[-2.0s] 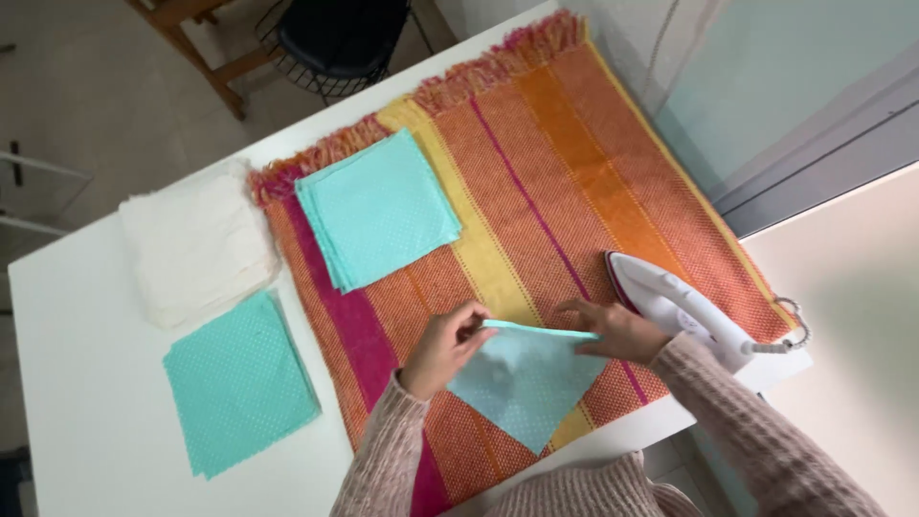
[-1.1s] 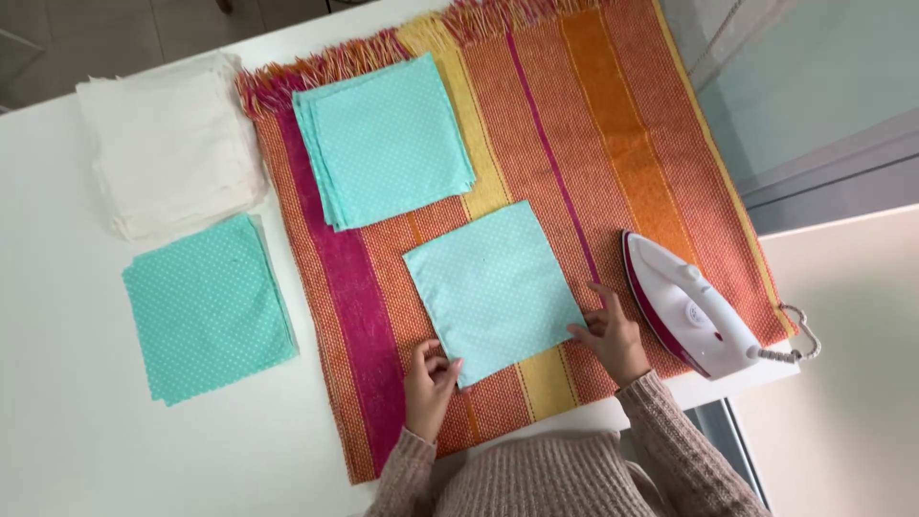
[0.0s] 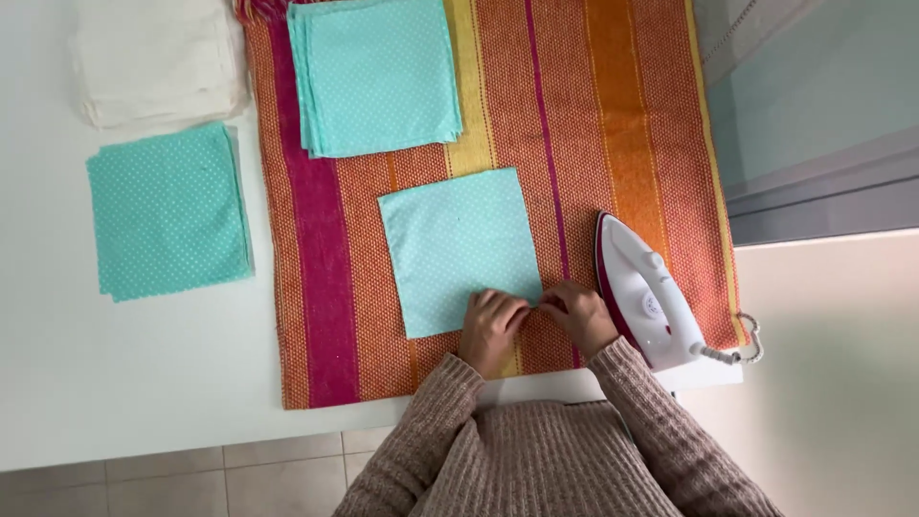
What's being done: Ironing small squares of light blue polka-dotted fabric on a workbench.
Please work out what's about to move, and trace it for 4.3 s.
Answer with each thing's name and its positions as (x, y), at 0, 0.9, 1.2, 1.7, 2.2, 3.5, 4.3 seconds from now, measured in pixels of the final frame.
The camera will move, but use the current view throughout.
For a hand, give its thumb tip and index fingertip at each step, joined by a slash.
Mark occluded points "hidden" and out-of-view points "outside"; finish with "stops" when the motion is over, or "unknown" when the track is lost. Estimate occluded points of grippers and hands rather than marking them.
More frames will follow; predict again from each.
white and magenta electric iron: (646, 294) (644, 290) (627, 313) (628, 320) (613, 315) (574, 312) (535, 317)
left hand: (528, 306)/(526, 306) (519, 302)/(533, 303) (521, 306)/(533, 305) (522, 308)/(531, 306) (509, 310)/(508, 304) (417, 328)/(413, 320) (410, 324)/(403, 317)
right hand: (542, 304)/(544, 298) (635, 276)/(663, 270) (620, 312)/(637, 300) (615, 331)/(632, 310) (601, 331)/(618, 310) (563, 331)/(581, 308) (528, 334)/(545, 310)

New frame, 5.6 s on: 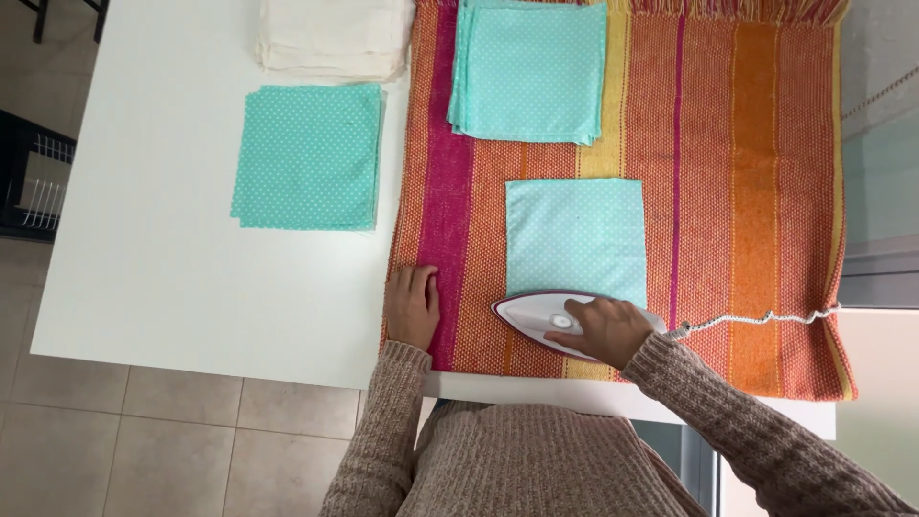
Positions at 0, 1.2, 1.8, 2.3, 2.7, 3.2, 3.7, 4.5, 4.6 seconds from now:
white and magenta electric iron: (574, 323) (574, 321) (573, 322) (573, 322) (572, 319) (571, 321) (571, 318) (660, 338) (664, 325)
left hand: (432, 279)/(436, 272) (429, 280)/(434, 271) (430, 280)/(434, 271) (429, 279)/(435, 270) (429, 279)/(434, 271) (429, 280)/(434, 272) (432, 280)/(435, 268) (559, 355)/(542, 310) (562, 354)/(545, 310)
right hand: (551, 331)/(575, 318) (550, 332)/(575, 318) (551, 332)/(575, 317) (551, 332)/(574, 318) (550, 329)/(572, 313) (548, 330)/(572, 314) (548, 324)/(573, 308) (639, 342)/(656, 323) (649, 338)/(667, 320)

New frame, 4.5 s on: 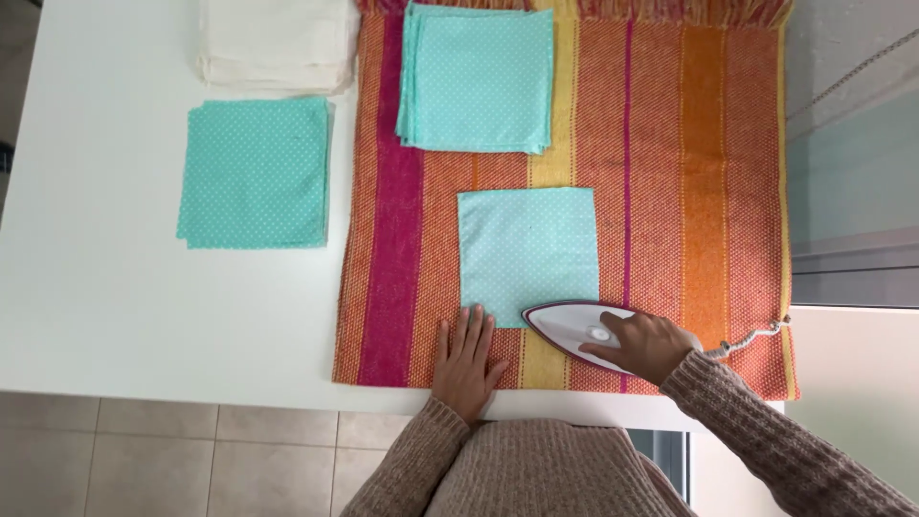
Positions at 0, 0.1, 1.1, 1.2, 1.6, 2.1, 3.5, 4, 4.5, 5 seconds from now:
light blue polka-dot fabric square: (528, 256) (528, 256) (528, 256) (528, 256) (528, 256) (528, 256) (452, 186) (480, 78) (467, 60) (467, 60)
light blue polka-dot fabric square: (256, 172) (256, 172) (256, 172) (256, 172) (256, 172) (256, 172) (256, 172) (256, 172) (236, 167) (235, 164)
white and magenta electric iron: (607, 337) (612, 324) (557, 336) (543, 338) (570, 335) (694, 310) (684, 282) stops
left hand: (510, 359)/(492, 314) (512, 358)/(494, 314) (419, 334)/(386, 306) (417, 334)/(385, 305) (444, 326)/(431, 301) (459, 327)/(452, 310) (391, 125)/(400, 127) (402, 11)/outside (317, 131)/(293, 126) (273, 121)/(270, 123)
right hand: (590, 342)/(608, 321) (600, 337)/(618, 318) (531, 360)/(551, 339) (515, 362)/(538, 339) (543, 345)/(571, 327) (671, 296)/(699, 289) (515, 153)/(523, 127) (537, 25)/(559, 13) (525, 171)/(536, 144) (546, 237)/(544, 219)

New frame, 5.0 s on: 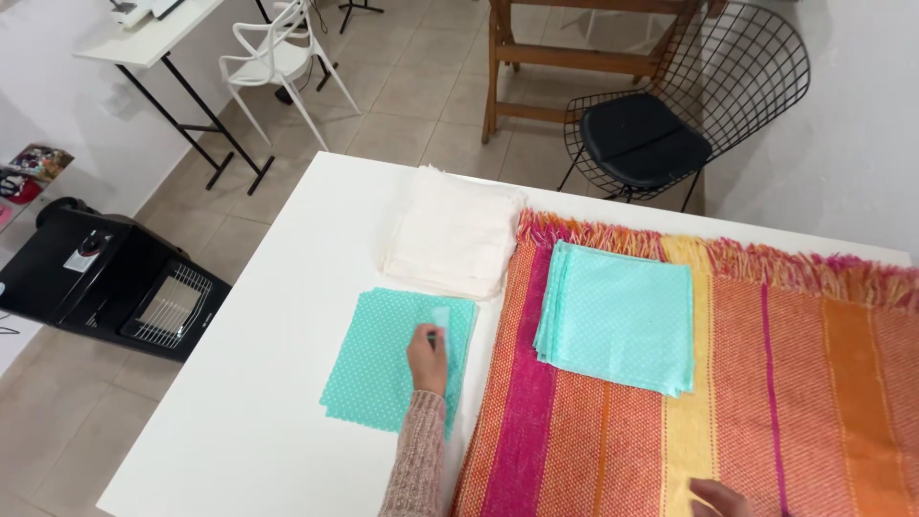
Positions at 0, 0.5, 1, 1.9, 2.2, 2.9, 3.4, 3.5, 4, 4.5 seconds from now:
light blue polka-dot fabric square: (399, 359) (538, 481) outside outside outside outside stops
left hand: (445, 334)/(441, 334) outside outside (614, 483)/(610, 456) (572, 473)/(571, 452) (557, 468)/(565, 443) (549, 464)/(562, 434) stops
right hand: (681, 508)/(677, 484) outside outside outside outside outside outside outside outside outside

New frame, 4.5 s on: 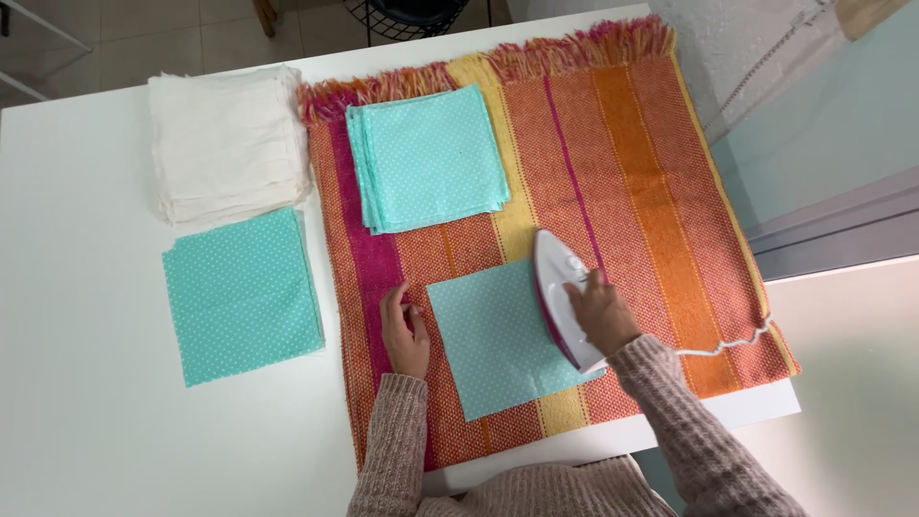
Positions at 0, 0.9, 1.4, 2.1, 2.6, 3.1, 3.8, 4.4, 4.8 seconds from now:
white and magenta electric iron: (572, 300) (572, 317) (572, 317) (572, 317) (552, 345) (497, 358) (501, 412) (620, 355) (606, 341)
left hand: (412, 309)/(408, 281) (628, 283)/(642, 252) (834, 295)/(858, 299) (765, 380)/(753, 339) (568, 440)/(576, 427) (412, 411)/(421, 387) (421, 373)/(423, 353) (499, 359)/(488, 323) (499, 354)/(488, 320)
right hand: (558, 287)/(583, 288) (780, 264)/(764, 256) (770, 331)/(725, 316) (741, 165)/(737, 137) (541, 336)/(539, 313) (491, 344)/(497, 327) (489, 410)/(499, 397) (619, 344)/(621, 345) (611, 329)/(610, 324)

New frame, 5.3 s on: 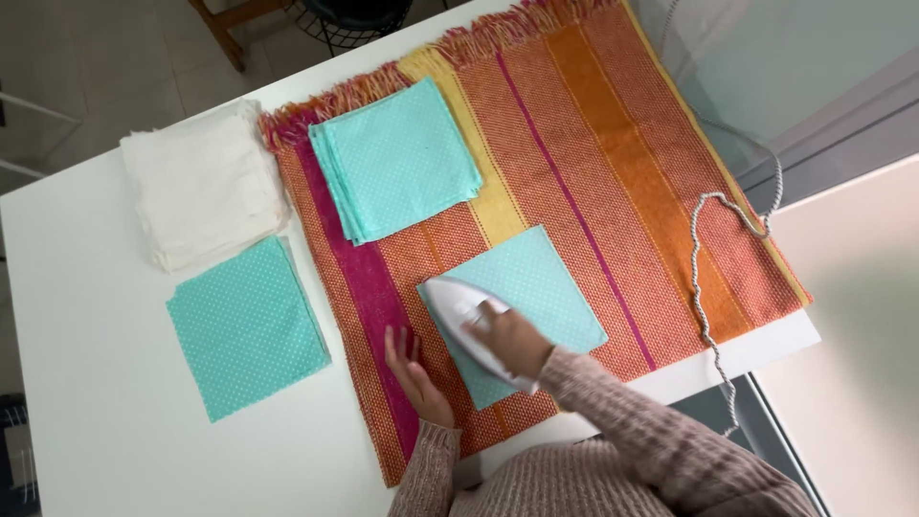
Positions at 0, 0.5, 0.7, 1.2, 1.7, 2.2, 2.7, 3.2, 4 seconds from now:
light blue polka-dot fabric square: (513, 314) (513, 314) (513, 314) (514, 326) (511, 321) (509, 321) (516, 330) (513, 348) (510, 340)
white and magenta electric iron: (482, 330) (575, 295) (579, 355) (646, 267) stops
left hand: (408, 361)/(387, 331) (416, 341)/(394, 321) (430, 319)/(408, 299) (443, 303)/(422, 286) (435, 302)/(425, 301) (440, 314)/(433, 315) (474, 396)/(468, 412) (444, 343)/(446, 358) (429, 303)/(427, 298)
right hand: (482, 334)/(479, 319) (577, 314)/(567, 278) (578, 354)/(581, 335) (621, 246)/(632, 212) (536, 249)/(534, 231) (546, 267)/(563, 238) (593, 362)/(598, 324) (548, 310)/(554, 304) (543, 262)/(540, 252)

